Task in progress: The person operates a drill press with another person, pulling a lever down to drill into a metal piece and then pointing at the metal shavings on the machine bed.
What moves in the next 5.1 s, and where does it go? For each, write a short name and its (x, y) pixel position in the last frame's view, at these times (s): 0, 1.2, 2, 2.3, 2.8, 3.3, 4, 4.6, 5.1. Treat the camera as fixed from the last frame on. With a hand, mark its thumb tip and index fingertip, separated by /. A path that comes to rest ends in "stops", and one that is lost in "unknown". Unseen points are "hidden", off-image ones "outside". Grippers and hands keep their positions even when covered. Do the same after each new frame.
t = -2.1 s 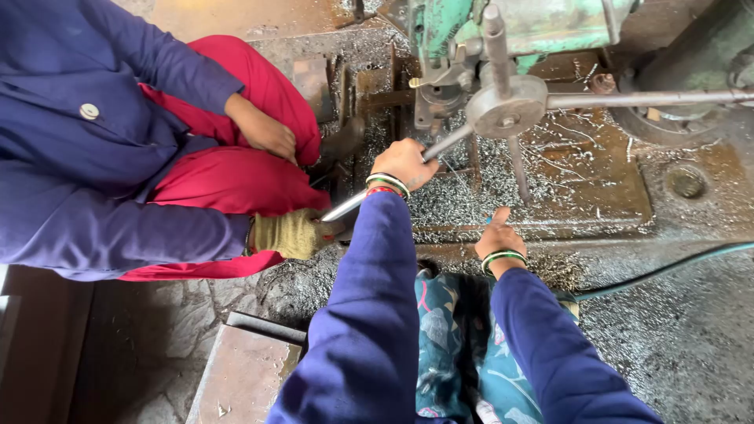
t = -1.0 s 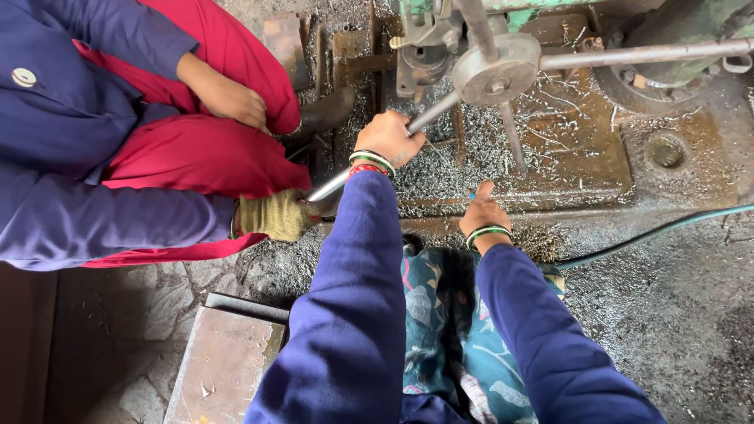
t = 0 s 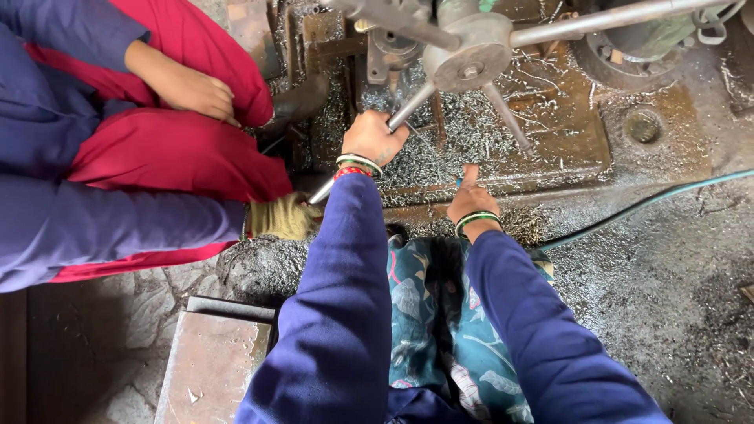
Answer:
spoked metal drill press feed lever: (468, 54) (491, 61) (420, 121) stops
teal coolant hose: (619, 214) (657, 222) (665, 223) (672, 222) (672, 226) (674, 222) (676, 209) (669, 211) (665, 210)
left hand: (404, 131)/(393, 133) (384, 130)/(368, 122) (447, 259)/(447, 242) (448, 253)/(445, 251) (447, 252)/(443, 252) (444, 252)/(442, 251) stops
right hand: (466, 203)/(470, 172) (469, 199)/(467, 169) (479, 194)/(476, 150) (477, 194)/(472, 148) (476, 192)/(469, 148) (485, 189)/(478, 147) (491, 189)/(484, 142) (493, 185)/(484, 141) (496, 185)/(484, 141)

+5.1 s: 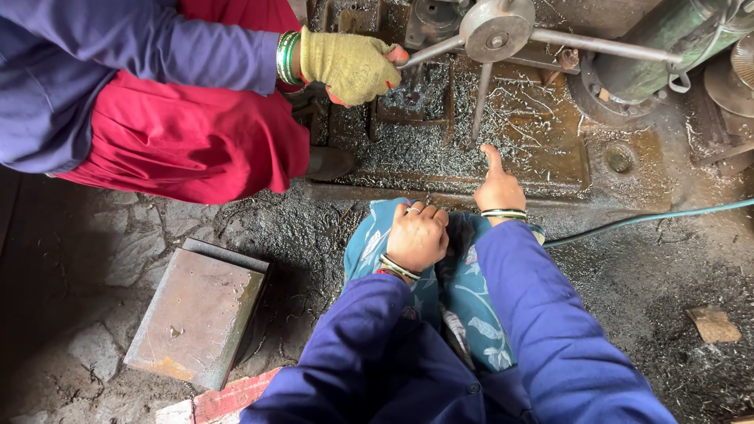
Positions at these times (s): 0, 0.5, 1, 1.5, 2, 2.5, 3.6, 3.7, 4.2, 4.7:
teal coolant hose: (630, 220) (628, 221) (626, 223) (622, 224) (607, 227) stops
right hand: (491, 186)/(487, 146) (489, 187)/(487, 147) (489, 188)/(487, 147) (487, 192)/(483, 150) (462, 191)/(481, 150) (463, 188)/(483, 149) (467, 191)/(486, 153) (468, 190)/(482, 152) (467, 192)/(470, 163) (468, 192)/(470, 163)

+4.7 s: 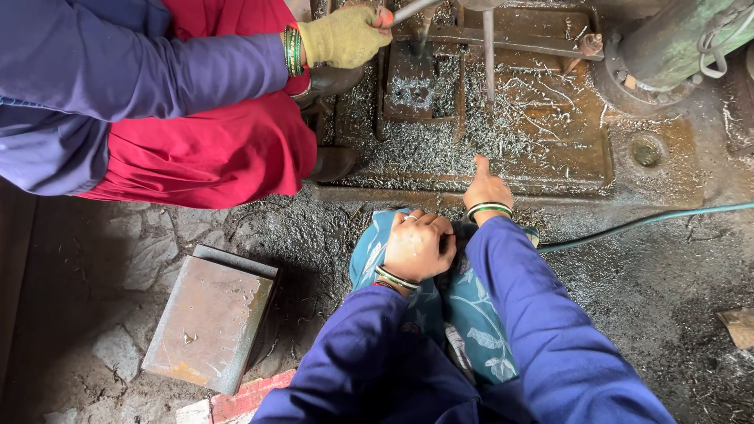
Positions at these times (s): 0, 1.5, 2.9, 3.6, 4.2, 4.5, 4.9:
teal coolant hose: (630, 224) (627, 224) (626, 226) (625, 227) (621, 231) (626, 233) (621, 237)
right hand: (479, 188)/(481, 157) (478, 192)/(483, 151) (476, 193)/(476, 160) (474, 195)/(475, 161) (475, 190)/(493, 151) stops

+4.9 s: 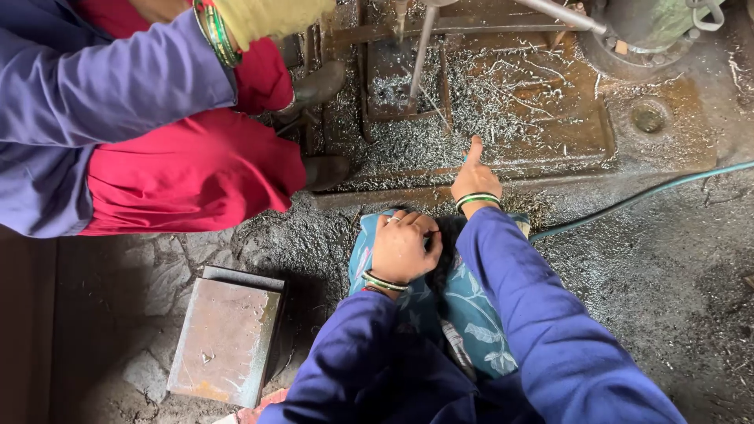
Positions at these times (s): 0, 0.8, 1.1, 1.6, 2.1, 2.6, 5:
teal coolant hose: (621, 204) (621, 205) (626, 208) (621, 218) (624, 213) (606, 202) (594, 197)
left hand: (437, 234)/(431, 233) (435, 241)/(428, 240) (436, 247)/(430, 244) (432, 225)/(434, 215) (367, 17)/outside (348, 30)/(328, 16) unknown
right hand: (467, 175)/(483, 134) (467, 176)/(485, 138) (466, 171)/(478, 143) (460, 182)/(474, 152) (461, 177)/(472, 163) (462, 187)/(474, 160) (461, 187)/(474, 150)

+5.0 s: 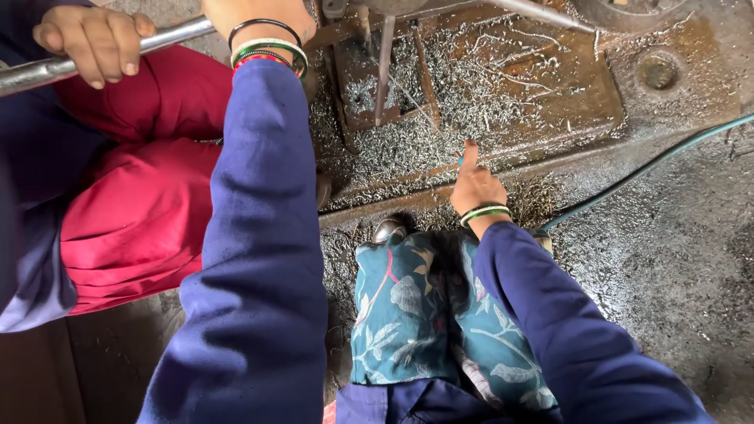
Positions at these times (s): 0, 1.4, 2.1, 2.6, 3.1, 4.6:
teal coolant hose: (624, 180) (617, 177) (618, 177) (630, 181) (630, 180) (644, 185)

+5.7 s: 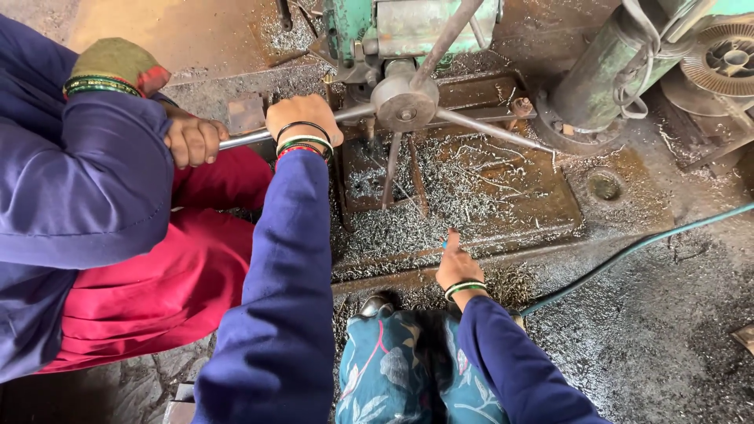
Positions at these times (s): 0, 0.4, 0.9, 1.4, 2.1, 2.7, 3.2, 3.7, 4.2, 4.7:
spoked metal drill press feed lever: (404, 104) (386, 110) (370, 105) (373, 105) (375, 106) (393, 104) (395, 105) stops
teal coolant hose: (613, 259) (635, 246) (637, 239) (629, 243) (629, 241) (621, 247) (617, 250) (607, 256) stops
left hand: (327, 136)/(316, 126) (314, 140)/(296, 126) (294, 145)/(274, 133) (298, 143)/(274, 129) (298, 144)/(278, 132) (315, 139)/(299, 127) (321, 141)/(302, 132) (318, 138)/(305, 131) stops
right hand: (450, 261)/(460, 229) (440, 256)/(449, 252) (431, 263)/(437, 234) (432, 266)/(438, 235) (431, 268)/(440, 233) (439, 259)/(451, 238) (445, 261)/(456, 231) stops

